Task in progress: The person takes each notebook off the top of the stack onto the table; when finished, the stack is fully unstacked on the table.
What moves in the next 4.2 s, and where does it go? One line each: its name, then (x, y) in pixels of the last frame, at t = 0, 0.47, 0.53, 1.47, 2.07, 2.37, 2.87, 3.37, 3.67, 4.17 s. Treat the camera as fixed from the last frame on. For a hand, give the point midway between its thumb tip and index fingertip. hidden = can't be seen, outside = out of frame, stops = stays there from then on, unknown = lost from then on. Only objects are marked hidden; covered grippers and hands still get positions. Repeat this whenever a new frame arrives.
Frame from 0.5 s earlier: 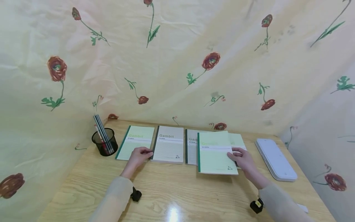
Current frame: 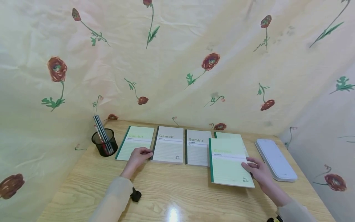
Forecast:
light green notebook with green spine: (229, 162) (239, 173) (242, 176) (248, 196) (249, 200) stops
right hand: (250, 161) (261, 172) (262, 174) (270, 197) (270, 202) (269, 203) (269, 204) (270, 203) (272, 195) (258, 180)

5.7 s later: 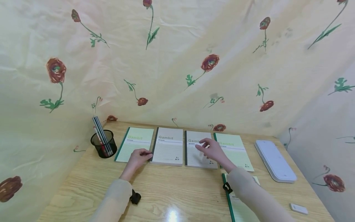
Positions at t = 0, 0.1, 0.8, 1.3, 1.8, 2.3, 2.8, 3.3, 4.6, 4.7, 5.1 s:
grey notebook with dark spine: (168, 146) (168, 146) (168, 146) (168, 146) (168, 145) (169, 145) (169, 146) (173, 147) (184, 149) (185, 150) (192, 154)
right hand: (203, 145) (202, 144) (190, 143) (185, 144) (184, 146) (185, 146) (187, 144) (190, 143) (202, 144) (203, 144) (210, 149)

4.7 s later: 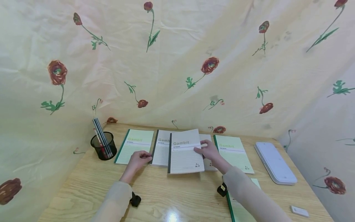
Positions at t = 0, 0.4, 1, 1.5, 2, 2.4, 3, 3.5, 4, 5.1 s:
grey notebook with dark spine: (185, 152) (193, 156) (202, 166) (208, 178) (210, 188) (209, 195) (208, 198) (208, 200) stops
right hand: (203, 146) (210, 151) (219, 160) (226, 172) (227, 182) (226, 189) (225, 193) (226, 196) (226, 199) (217, 181)

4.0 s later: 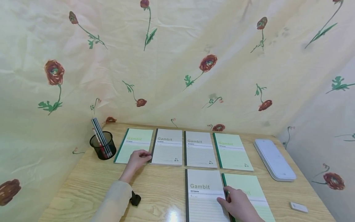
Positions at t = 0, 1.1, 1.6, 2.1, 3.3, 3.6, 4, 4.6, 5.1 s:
left hand: (156, 156) (156, 156) (157, 156) (157, 155) (158, 153) (158, 150) (160, 146) stops
right hand: (226, 196) (217, 179) (208, 164) (195, 155) (186, 155) stops

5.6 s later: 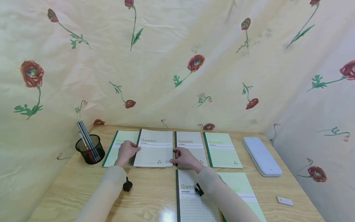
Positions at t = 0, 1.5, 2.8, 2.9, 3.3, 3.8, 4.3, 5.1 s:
grey notebook with dark spine: (151, 148) (128, 154) (108, 191) (109, 193) (108, 197) (107, 199) stops
left hand: (144, 149) (118, 154) (97, 190) (97, 191) (96, 196) (95, 199) (94, 200) (93, 203)

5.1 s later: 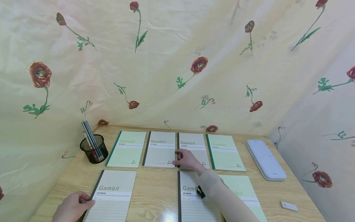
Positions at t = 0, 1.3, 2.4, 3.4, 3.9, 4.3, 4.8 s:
left hand: (96, 202) (133, 160) (153, 150) stops
right hand: (179, 157) (179, 157) (179, 157) (179, 156) (178, 151) stops

